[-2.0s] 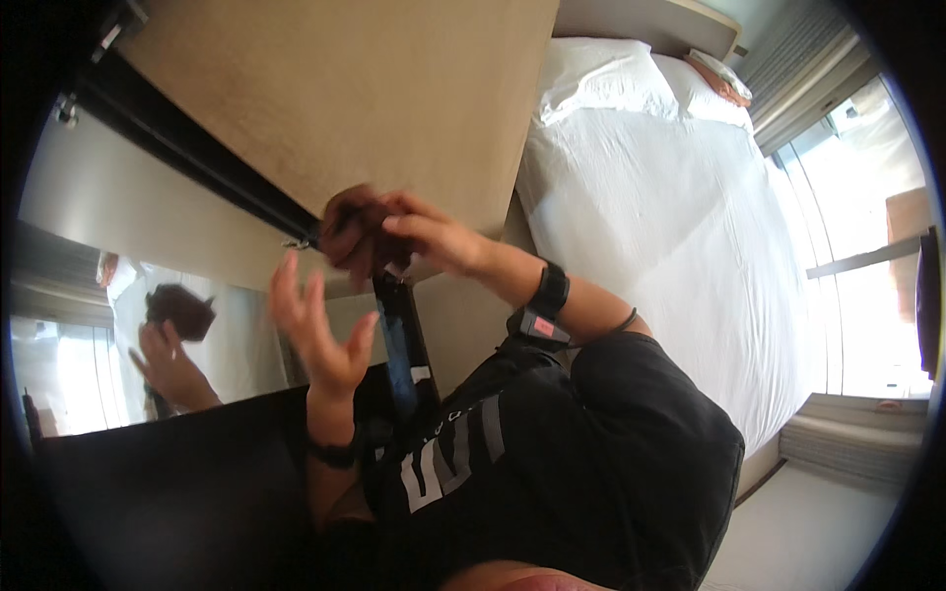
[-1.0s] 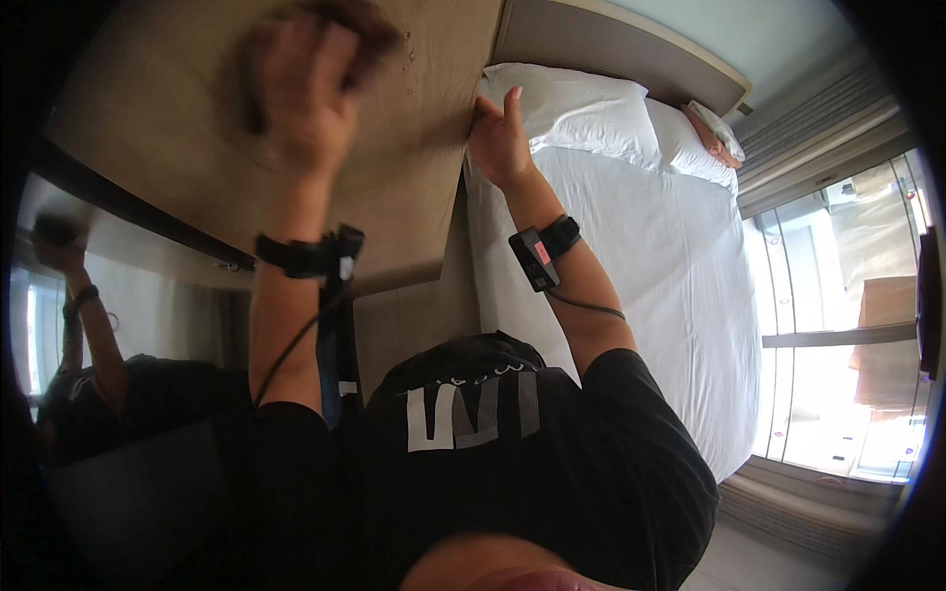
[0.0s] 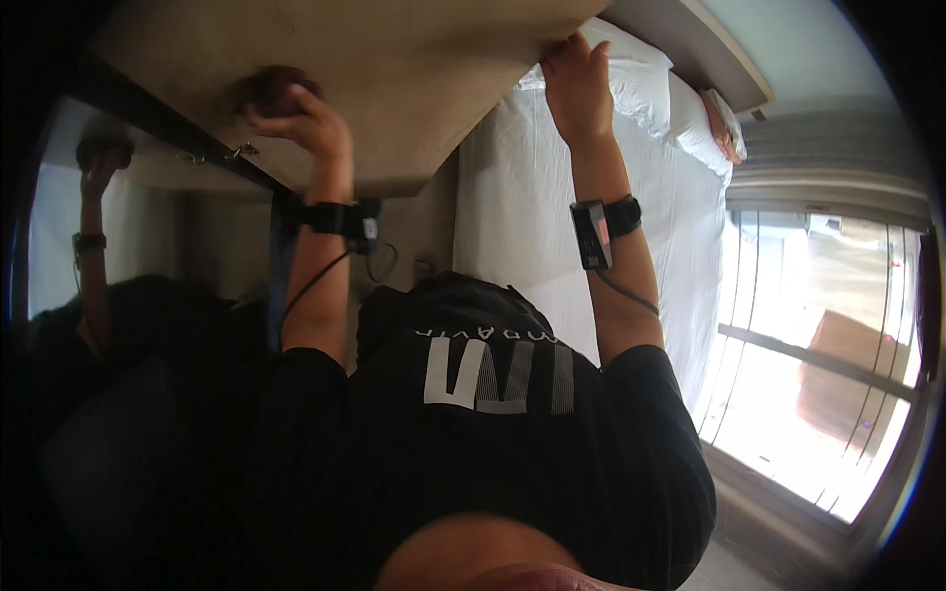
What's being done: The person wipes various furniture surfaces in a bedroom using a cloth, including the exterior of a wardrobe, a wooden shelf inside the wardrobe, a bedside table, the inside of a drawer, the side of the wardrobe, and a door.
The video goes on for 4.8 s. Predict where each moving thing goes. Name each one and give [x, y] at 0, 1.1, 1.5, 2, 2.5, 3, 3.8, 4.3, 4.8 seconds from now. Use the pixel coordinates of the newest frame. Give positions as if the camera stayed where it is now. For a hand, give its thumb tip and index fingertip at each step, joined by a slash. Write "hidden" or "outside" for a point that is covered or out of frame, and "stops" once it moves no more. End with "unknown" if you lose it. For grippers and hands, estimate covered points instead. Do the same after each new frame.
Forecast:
brown cloth: [273, 93] [444, 122] [325, 130] [335, 246] [307, 397] [250, 349] [284, 434] [223, 287] [242, 411]
wooden wardrobe door: [362, 74] [463, 45] [413, 41] [338, 44] stops
left hand: [308, 78]/[249, 102] [467, 128]/[454, 111] [317, 127]/[303, 131] [320, 242]/[316, 239] [295, 417]/[285, 415] [292, 444]/[289, 448] [363, 451]/[363, 445] [323, 432]/[321, 427] [294, 430]/[301, 422]
right hand: [605, 43]/[555, 17] [626, 45]/[565, 9] [624, 33]/[581, 8] [422, 194]/[411, 177] [307, 367]/[298, 368] [227, 330]/[213, 315] [293, 434]/[283, 436] [200, 297]/[187, 283] [249, 411]/[239, 405]

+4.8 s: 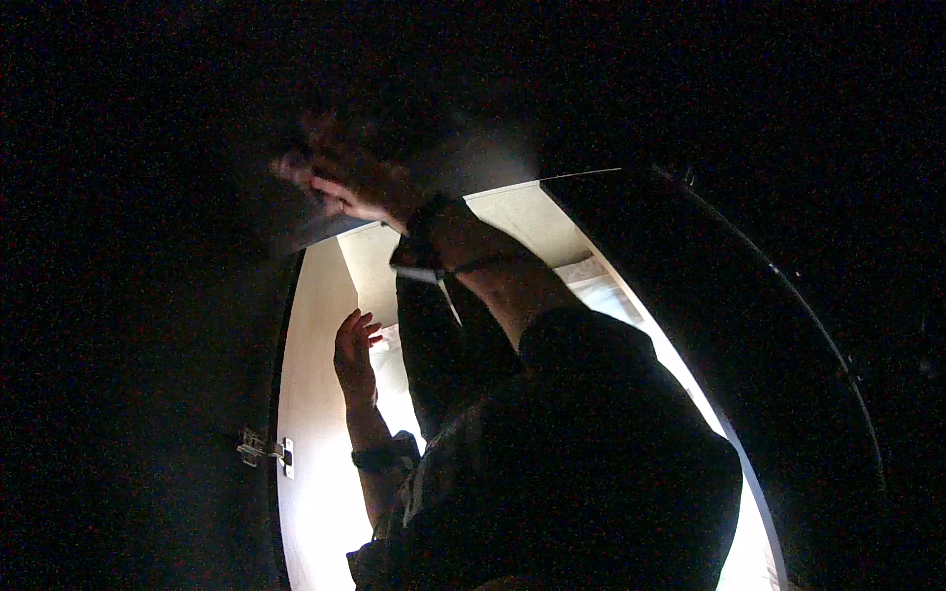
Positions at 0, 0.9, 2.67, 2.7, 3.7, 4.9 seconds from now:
brown cloth: [310, 160] [455, 147] [304, 101] [290, 133] [260, 83] hidden
left hand: [361, 324]/[358, 308] [329, 303]/[333, 287] [339, 320]/[338, 302] [337, 323]/[336, 305] [319, 342]/[317, 329] [340, 306]/[340, 294]
right hand: [320, 183]/[316, 146] [430, 168]/[440, 138] [297, 117]/[295, 101] [286, 146]/[285, 125] [264, 86]/[252, 80] [356, 53]/[348, 38]

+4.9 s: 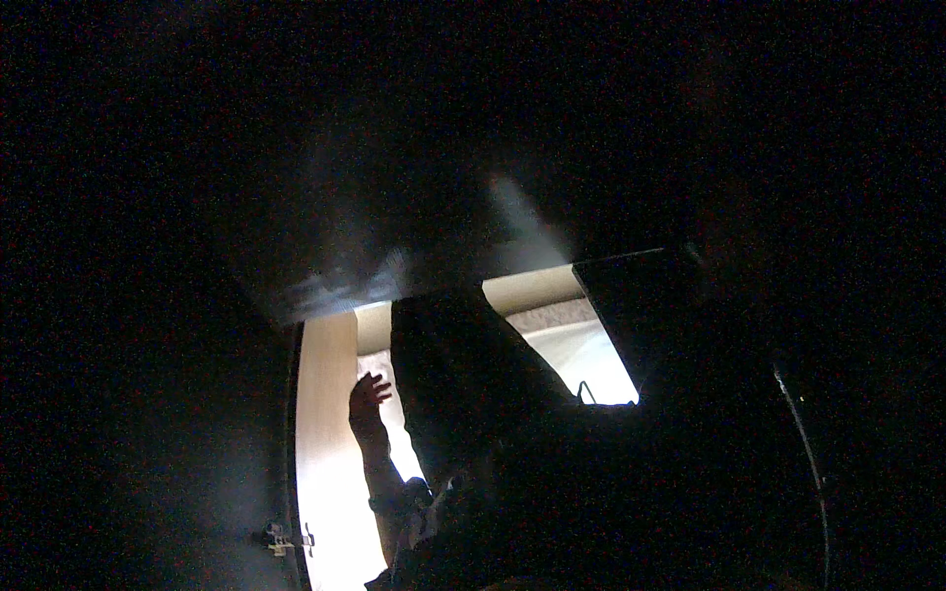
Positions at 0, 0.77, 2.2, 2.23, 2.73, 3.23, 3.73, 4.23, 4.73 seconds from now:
brown cloth: hidden hidden [325, 379] [325, 391] [402, 392] [379, 413] [339, 367] [384, 395] [529, 247]
wooden wardrobe door: [328, 443] [328, 443] [328, 443] [328, 443] [271, 492] [265, 487] [268, 455] [268, 448] [280, 436]
left hand: [369, 386]/[368, 369] [376, 404]/[376, 383] [321, 514]/[314, 499] [318, 516]/[309, 499] [312, 536]/[281, 501] [301, 506]/[291, 504] [309, 501]/[303, 482] [307, 483]/[306, 493] [319, 505]/[313, 504]
right hand: [389, 90]/[380, 71] [492, 220]/[497, 201] [303, 387]/[297, 356] [307, 395]/[299, 365] [399, 396]/[387, 367] [378, 412]/[368, 406] [337, 379]/[335, 366] [390, 387]/[383, 387] [525, 242]/[522, 243]

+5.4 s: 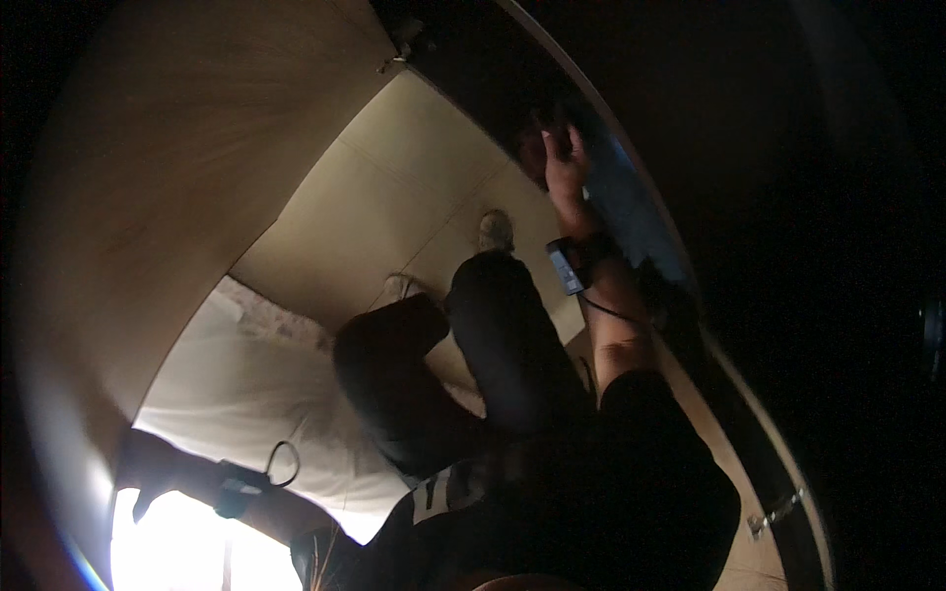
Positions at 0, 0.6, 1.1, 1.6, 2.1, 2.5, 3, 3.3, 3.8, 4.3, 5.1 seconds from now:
brown cloth: [547, 145] [582, 59] [481, 39] outside [478, 31] [494, 98] [590, 206] [644, 230] [637, 238] [229, 202] [398, 73]
wooden wardrobe door: [170, 170] [219, 157] [211, 152] [210, 170] [172, 182] [177, 183] [176, 177] [149, 178] [155, 207] [123, 286] [132, 213]
left hand: [120, 485]/[111, 445] [170, 487]/[157, 463] [157, 476]/[148, 451] [139, 466]/[133, 441] [125, 448]/[120, 420] [110, 432]/[107, 404] [94, 411]/[91, 382] [88, 420]/[87, 394] [105, 438]/[82, 381] [117, 425]/[102, 375] [118, 417]/[99, 350]
right hand: [549, 130]/[568, 118] [555, 48]/[570, 31] [462, 57]/[454, 39] outside [458, 40]/[453, 19] [499, 126]/[497, 106] [596, 222]/[600, 208] [631, 234]/[639, 232] [674, 248]/[672, 228] [244, 181]/[259, 119] [391, 73]/[392, 64]

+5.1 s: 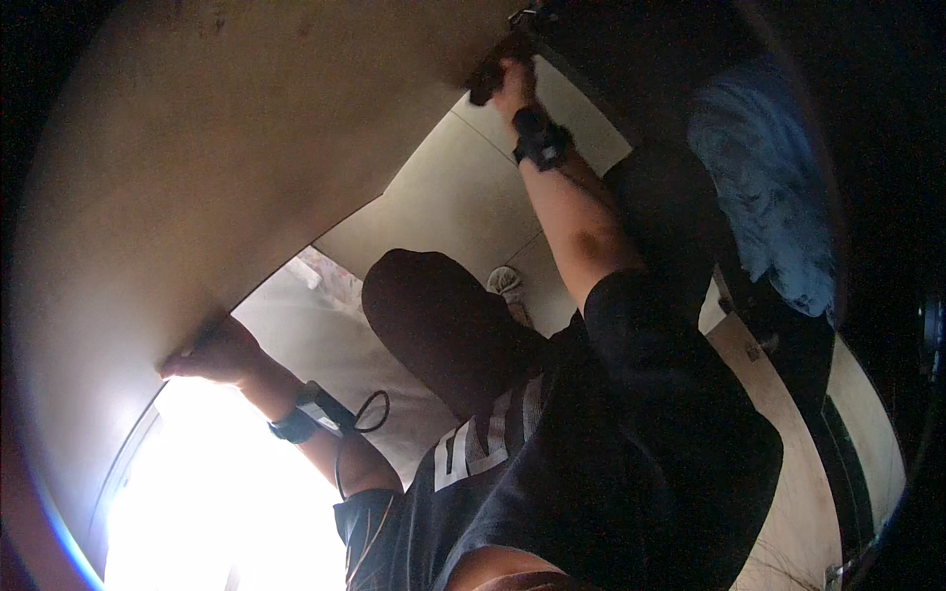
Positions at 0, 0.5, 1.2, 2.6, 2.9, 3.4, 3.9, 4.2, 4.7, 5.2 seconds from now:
brown cloth: [498, 68] [398, 138] [354, 100] [792, 585] hidden hidden hidden outside outside outside
wooden wardrobe door: [791, 465] [791, 465] [791, 465] [791, 465] [791, 465] [791, 465] [791, 465] [791, 465] [791, 465] outside
wooden wardrobe door: [214, 155] [186, 183] [158, 149] hidden hidden hidden hidden hidden hidden hidden
left hand: [152, 370]/[146, 295] [163, 388]/[153, 336] [192, 358]/[189, 313] [125, 524]/[107, 448] outside/[214, 552] unknown
right hand: [491, 68]/[491, 59] [396, 115]/[389, 112] [347, 61]/[367, 36] [804, 589]/[835, 555] unknown

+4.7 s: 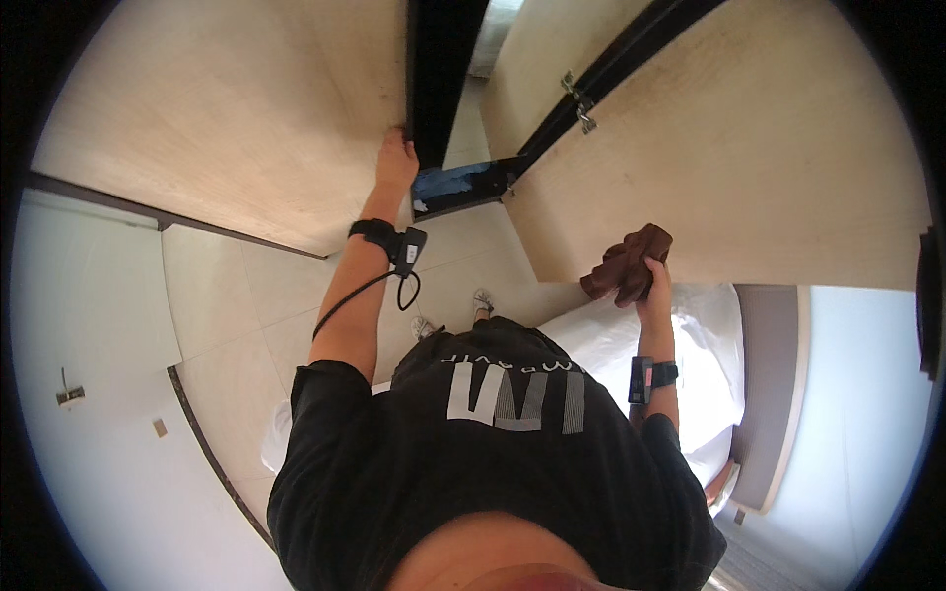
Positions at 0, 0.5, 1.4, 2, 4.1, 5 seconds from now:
brown cloth: [625, 266] [739, 280] [626, 236] [485, 111] [692, 55] [695, 58]
wooden wardrobe door: [739, 170] [713, 173] [674, 148] [523, 70] outside outside
wooden wardrobe door: [244, 118] [286, 114] stops
left hand: [408, 139]/[402, 131] [400, 180]/[393, 168] [485, 192]/[487, 177] [453, 153]/[424, 119] [603, 71]/[612, 62] [656, 44]/[662, 28]
right hand: [649, 255]/[643, 239] [746, 279]/[746, 269] [627, 227]/[645, 203] [492, 97]/[500, 81] [664, 51]/[679, 50] [689, 53]/[691, 50]

